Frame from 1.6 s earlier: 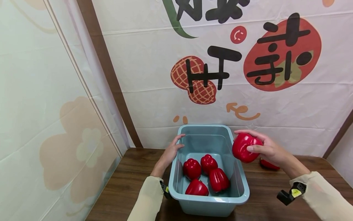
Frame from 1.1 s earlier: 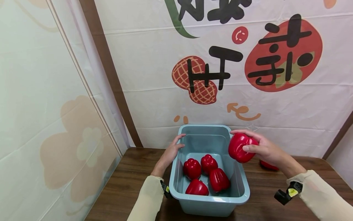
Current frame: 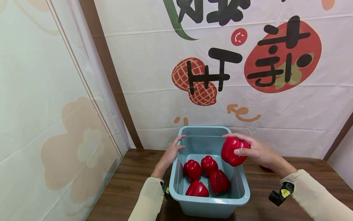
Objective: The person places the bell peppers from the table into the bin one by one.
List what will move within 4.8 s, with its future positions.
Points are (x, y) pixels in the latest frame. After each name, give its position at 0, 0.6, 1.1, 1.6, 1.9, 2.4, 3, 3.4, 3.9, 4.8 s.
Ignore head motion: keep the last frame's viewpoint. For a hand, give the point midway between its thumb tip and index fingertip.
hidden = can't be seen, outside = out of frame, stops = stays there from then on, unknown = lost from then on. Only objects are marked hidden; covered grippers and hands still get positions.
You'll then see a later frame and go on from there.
red bell pepper: (234, 152) (230, 154) (226, 158) (223, 162) (217, 191) stops
right hand: (221, 145) (216, 149) (212, 152) (210, 153) (209, 152) (210, 151) (217, 149) (230, 143) (245, 141) (258, 140)

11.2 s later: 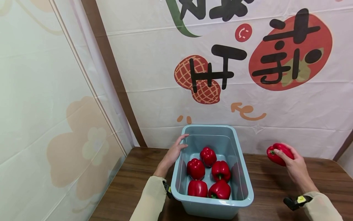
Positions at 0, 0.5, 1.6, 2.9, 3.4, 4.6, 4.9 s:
red bell pepper: (280, 154) (279, 152) (273, 147) (267, 143) (264, 141) (258, 140) (256, 141)
right hand: (271, 146) (269, 143) (264, 139) (256, 136) (253, 134) (247, 134) (245, 135)

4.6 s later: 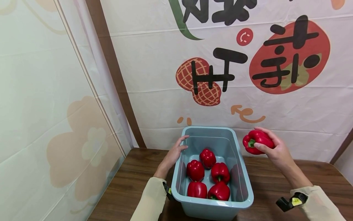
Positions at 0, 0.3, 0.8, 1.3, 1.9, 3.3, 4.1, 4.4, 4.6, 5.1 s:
red bell pepper: (258, 142) (256, 143) (251, 144) (247, 144) (243, 146) (233, 152) (226, 153) (226, 154) (225, 155) (224, 157)
right hand: (248, 136) (245, 136) (240, 138) (236, 139) (232, 141) (220, 147) (212, 150) (211, 152) (210, 153) (209, 155)

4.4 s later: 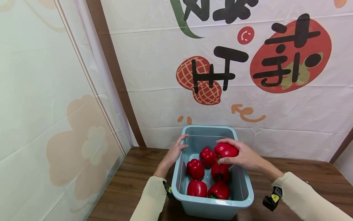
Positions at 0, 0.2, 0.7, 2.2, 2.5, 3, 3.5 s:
red bell pepper: (226, 153) (225, 154) (224, 156) (223, 158) (223, 158) (217, 176) (217, 176)
right hand: (212, 152) (211, 152) (210, 154) (208, 157) (207, 156) (211, 152) (229, 147)

